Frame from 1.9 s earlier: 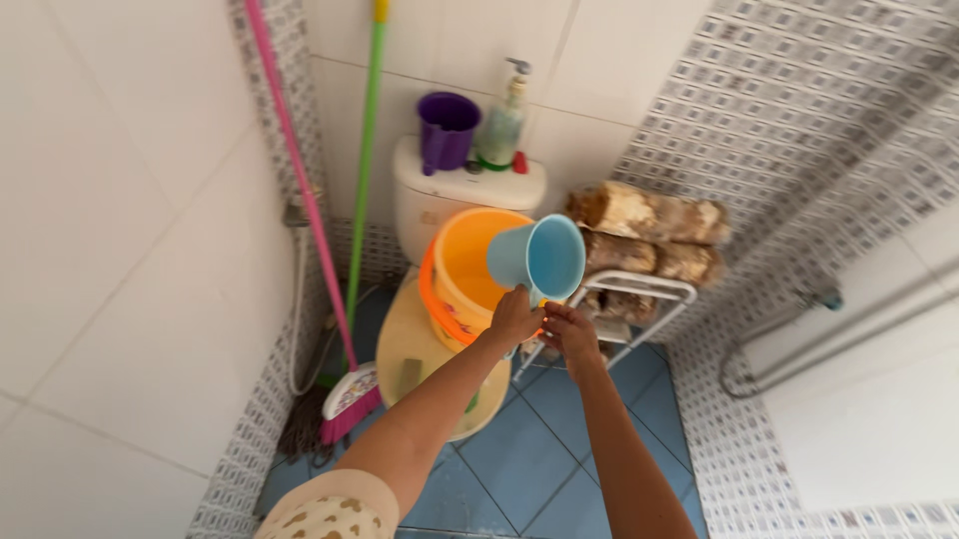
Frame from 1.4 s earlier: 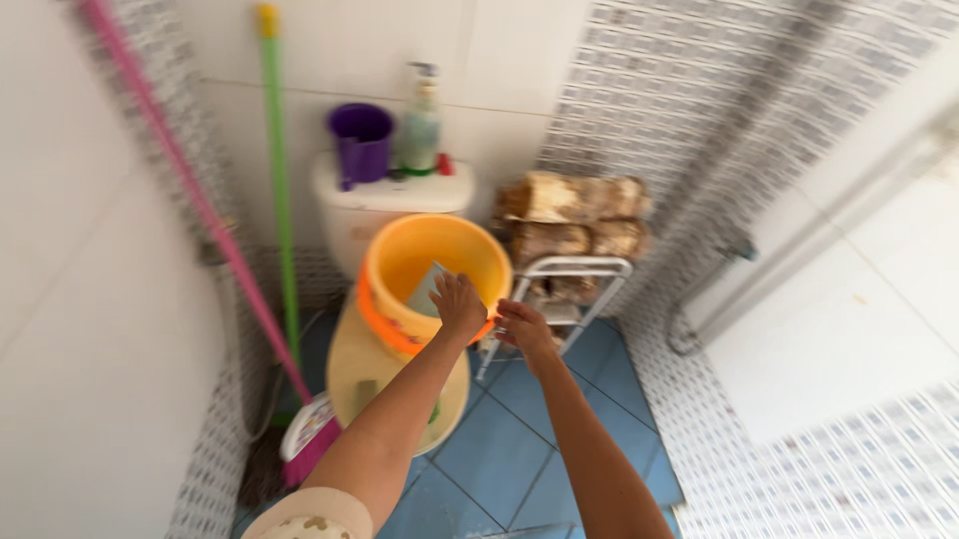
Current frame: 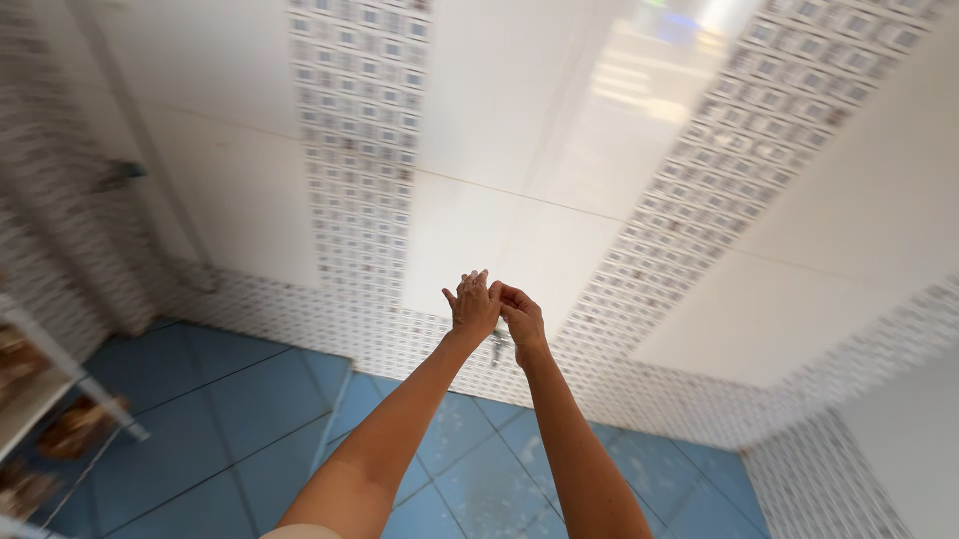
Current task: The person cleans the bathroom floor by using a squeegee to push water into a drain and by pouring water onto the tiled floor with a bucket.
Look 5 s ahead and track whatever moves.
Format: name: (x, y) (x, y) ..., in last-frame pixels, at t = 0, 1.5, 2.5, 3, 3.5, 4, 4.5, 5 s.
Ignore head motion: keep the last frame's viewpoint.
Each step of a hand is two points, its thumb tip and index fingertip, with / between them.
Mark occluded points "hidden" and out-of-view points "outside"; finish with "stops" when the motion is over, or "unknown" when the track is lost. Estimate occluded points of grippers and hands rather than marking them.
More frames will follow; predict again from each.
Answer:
long-handled grey and white floor squeegee: hidden hidden outside outside outside outside (601, 537) (468, 439)
left hand: (498, 284)/(483, 274) outside outside outside outside outside outside (547, 488)/(544, 472)
right hand: (496, 301)/(494, 289) outside unknown

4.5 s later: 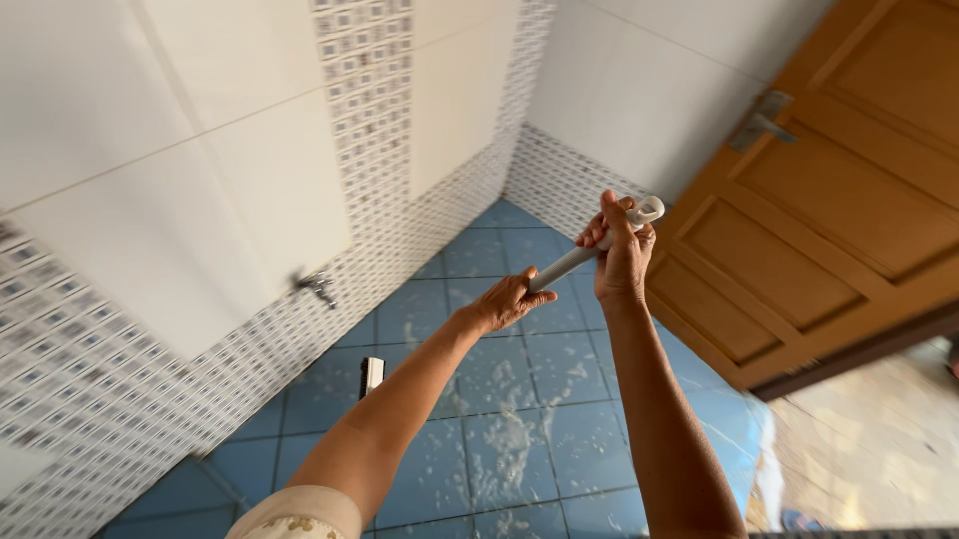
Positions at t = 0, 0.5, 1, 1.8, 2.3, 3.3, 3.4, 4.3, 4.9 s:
long-handled grey and white floor squeegee: (539, 280) (400, 340) (406, 341) (571, 353) (620, 351) (438, 340) (459, 334) (843, 329) (686, 327)
left hand: (557, 297)/(536, 295) (470, 313)/(459, 308) (464, 316)/(456, 310) (637, 348)/(625, 345) (686, 338)/(679, 341) (476, 333)/(477, 334) (492, 333)/(495, 335) (851, 355)/(833, 352) (693, 354)/(677, 346)
right hand: (607, 196)/(613, 221) (512, 236)/(520, 256) (509, 246)/(516, 265) (709, 293)/(721, 311) (783, 267)/(798, 292) (536, 271)/(548, 291) (562, 275)/(572, 294) (924, 270)/(934, 288) (790, 249)/(792, 270)

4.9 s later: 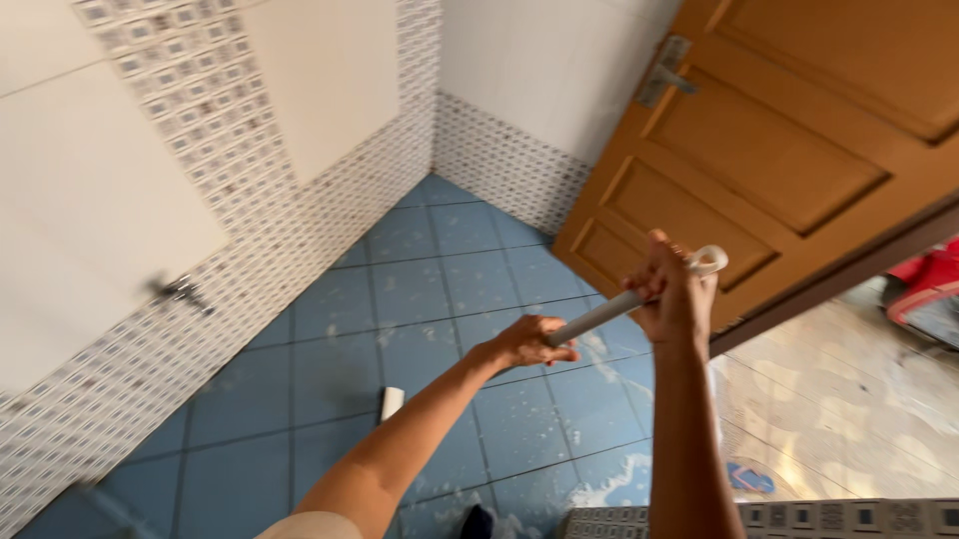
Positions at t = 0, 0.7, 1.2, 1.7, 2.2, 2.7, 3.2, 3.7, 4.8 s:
long-handled grey and white floor squeegee: (562, 334) (360, 442) (560, 423) (774, 380) (692, 320) (324, 335) (302, 350) (510, 331) (446, 313)
left hand: (581, 360)/(569, 349) (441, 406)/(425, 409) (639, 410)/(630, 408) (790, 396)/(779, 396) (689, 340)/(672, 347) (403, 325)/(395, 319) (376, 336)/(364, 337) (569, 324)/(560, 329) (520, 306)/(506, 301)
right hand: (660, 240)/(661, 266) (493, 332)/(504, 354) (751, 339)/(746, 342) (818, 304)/(813, 318) (807, 221)/(814, 256) (459, 234)/(469, 262) (404, 270)/(417, 290) (655, 255)/(656, 271) (579, 207)/(592, 235)

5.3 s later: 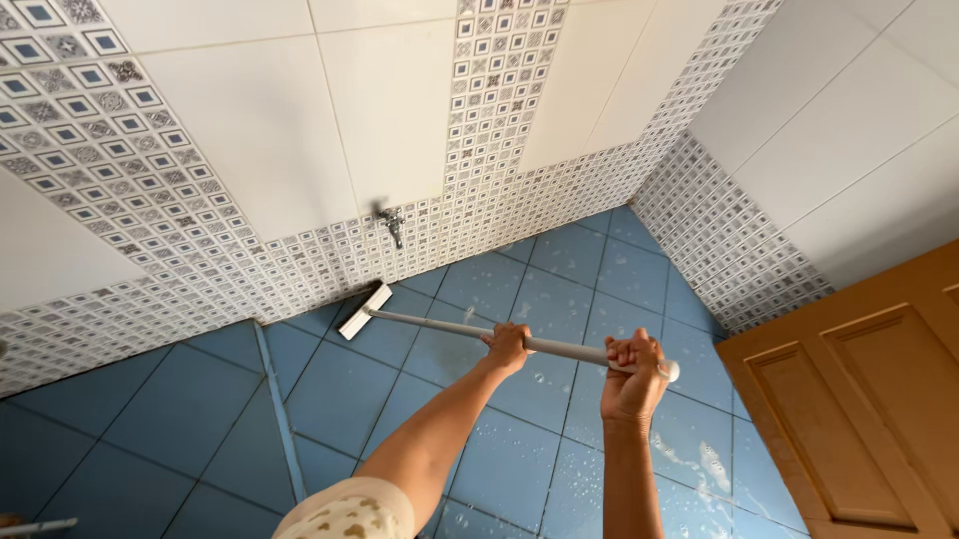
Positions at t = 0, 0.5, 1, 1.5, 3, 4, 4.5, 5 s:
long-handled grey and white floor squeegee: (477, 332) (541, 352) (832, 503) (935, 535) outside (742, 449) (489, 324) (495, 310)
left hand: (533, 350)/(528, 344) (579, 377)/(586, 376) outside outside/(901, 535) outside (828, 485)/(784, 467) (544, 327)/(536, 329) (531, 329)/(534, 322)
right hand: (637, 337)/(635, 353) (719, 394)/(712, 418) outside outside outside outside (657, 296)/(650, 328) (645, 300)/(644, 326)

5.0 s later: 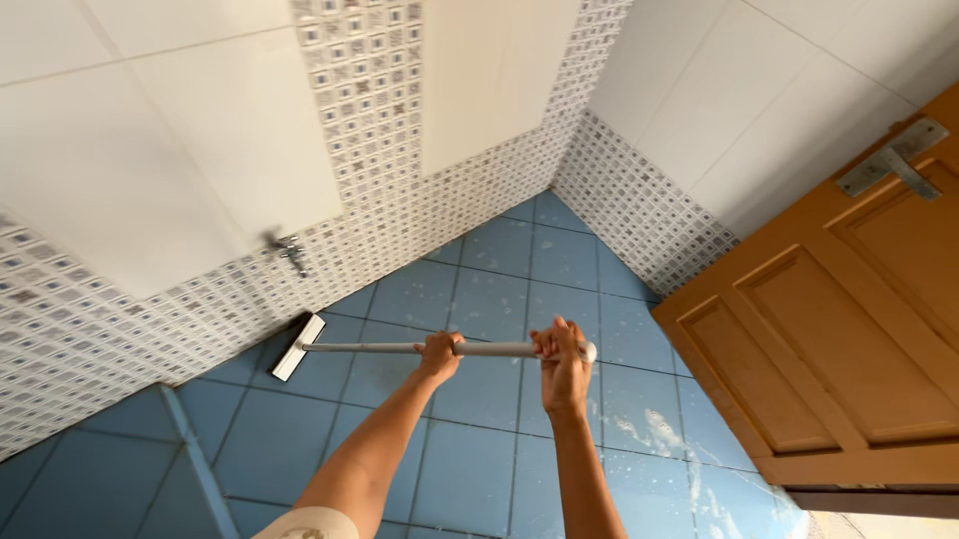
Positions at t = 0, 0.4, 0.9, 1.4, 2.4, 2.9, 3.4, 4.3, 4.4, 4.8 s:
long-handled grey and white floor squeegee: (412, 347) (581, 356) (880, 467) (720, 375) (457, 291) (594, 293) (893, 418) (562, 261) (545, 255) (553, 231)
left hand: (461, 351)/(464, 343) (625, 362)/(625, 370) (922, 500)/(898, 488) (763, 399)/(747, 387) (498, 303)/(494, 303) (624, 316)/(626, 316) (900, 457)/(891, 449) (595, 291)/(589, 283) (576, 283)/(571, 278) (582, 259)/(580, 259)
right hand: (558, 320)/(561, 348) (788, 377)/(774, 380) outside outside (590, 227)/(595, 249) (770, 279)/(766, 303) outside (732, 221)/(729, 241) (702, 205)/(702, 229) (693, 184)/(697, 207)

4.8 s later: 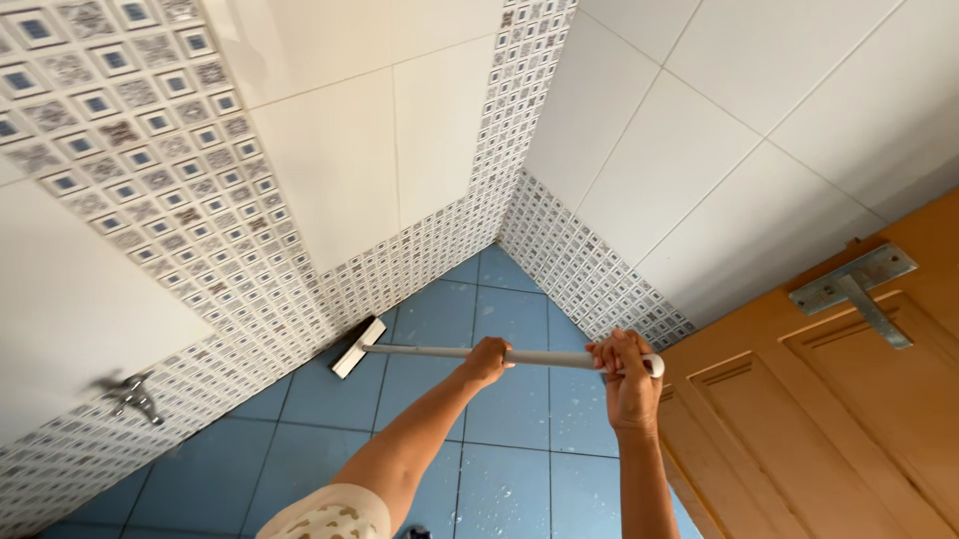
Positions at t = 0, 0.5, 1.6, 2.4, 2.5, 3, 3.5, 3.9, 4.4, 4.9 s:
long-handled grey and white floor squeegee: (462, 353) (563, 363) (664, 378) (522, 278) (538, 267) (589, 241) (606, 293) (629, 323) (558, 279) (614, 335)
left hand: (510, 362)/(508, 361) (591, 386)/(599, 387) (699, 405)/(703, 400) (556, 298)/(559, 294) (571, 291)/(573, 289) (612, 283)/(624, 277) (635, 340)/(645, 340) (665, 370)/(669, 370) (586, 329)/(585, 312) (644, 382)/(645, 381)
right hand: (615, 332)/(621, 363) (741, 405)/(738, 435) (921, 410)/(930, 450) (670, 226)/(682, 246) (688, 218)/(698, 238) (743, 229)/(742, 248) (793, 329)/(779, 353) (852, 364)/(842, 401) (711, 293)/(708, 310) (809, 366)/(792, 392)

